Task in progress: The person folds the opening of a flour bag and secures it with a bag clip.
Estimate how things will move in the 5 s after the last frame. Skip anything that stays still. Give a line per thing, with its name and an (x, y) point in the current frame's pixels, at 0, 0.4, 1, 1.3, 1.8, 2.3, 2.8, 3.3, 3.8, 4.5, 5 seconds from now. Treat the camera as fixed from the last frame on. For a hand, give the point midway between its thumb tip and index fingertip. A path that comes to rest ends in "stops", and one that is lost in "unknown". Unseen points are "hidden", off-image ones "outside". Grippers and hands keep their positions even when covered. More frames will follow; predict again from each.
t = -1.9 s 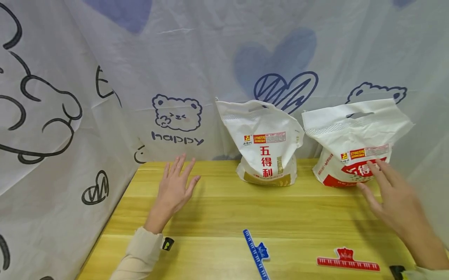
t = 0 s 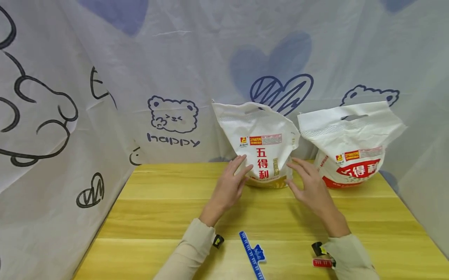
white and gold flour bag: (261, 146) (260, 146) (259, 148) (259, 149) (259, 150) (258, 151) (257, 152) (256, 154) (252, 157) (250, 163) (247, 168)
left hand: (247, 170) (251, 169) (249, 169) (248, 168) (251, 170) (251, 171) (250, 173) (249, 175) (247, 178) (244, 185) (242, 189)
right hand: (282, 172) (273, 173) (272, 171) (270, 171) (269, 171) (270, 171) (271, 173) (271, 174) (268, 177) (264, 185) (262, 190)

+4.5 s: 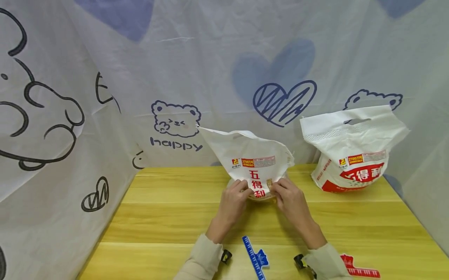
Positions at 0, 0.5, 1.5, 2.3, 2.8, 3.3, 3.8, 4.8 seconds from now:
white and gold flour bag: (253, 166) (250, 171) (248, 178) (247, 184) (247, 185) (247, 184) stops
left hand: (247, 189) (245, 193) (242, 201) (238, 209) (239, 211) (239, 211) (240, 211) (243, 188)
right hand: (267, 189) (266, 194) (266, 202) (267, 208) (266, 209) (266, 209) (265, 208) (271, 193)

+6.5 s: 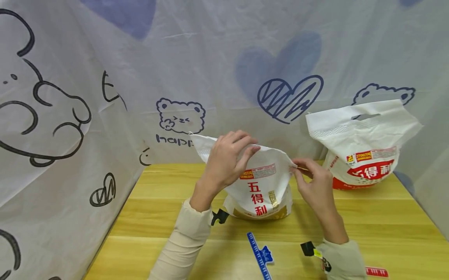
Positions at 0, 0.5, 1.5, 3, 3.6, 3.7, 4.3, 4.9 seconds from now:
left hand: (255, 147) (247, 146) (243, 147) (229, 150) (226, 154) stops

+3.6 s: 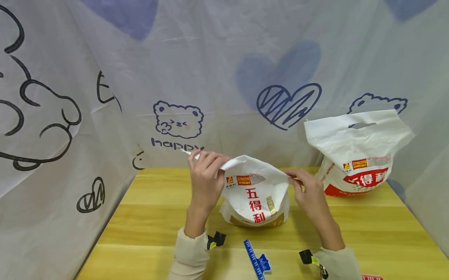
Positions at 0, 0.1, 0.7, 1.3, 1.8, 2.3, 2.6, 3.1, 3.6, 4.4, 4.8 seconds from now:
right hand: (282, 175) (283, 175) (283, 175) (289, 179) (280, 199) (267, 222) (262, 233) (255, 246) (254, 255) (257, 258) (258, 260)

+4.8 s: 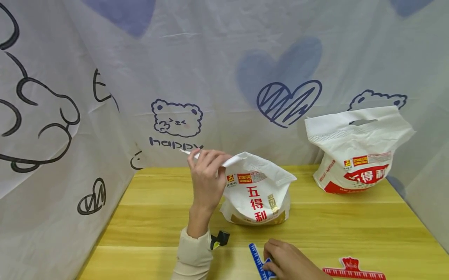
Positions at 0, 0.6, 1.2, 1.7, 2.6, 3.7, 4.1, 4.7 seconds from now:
blue bag clip: (260, 264) (261, 265) (273, 255) (276, 246) (281, 214) (290, 198) (291, 192) (295, 185)
right hand: (260, 259) (260, 257) (262, 241) (265, 235) (275, 206) (287, 189) (290, 184) (296, 178)

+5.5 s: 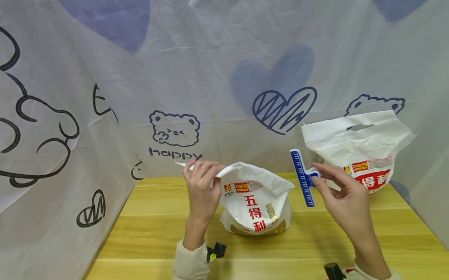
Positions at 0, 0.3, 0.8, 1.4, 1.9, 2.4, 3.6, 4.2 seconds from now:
blue bag clip: (304, 177) (305, 173) (308, 171) (307, 171) (303, 170) (301, 170) (297, 171) (296, 169)

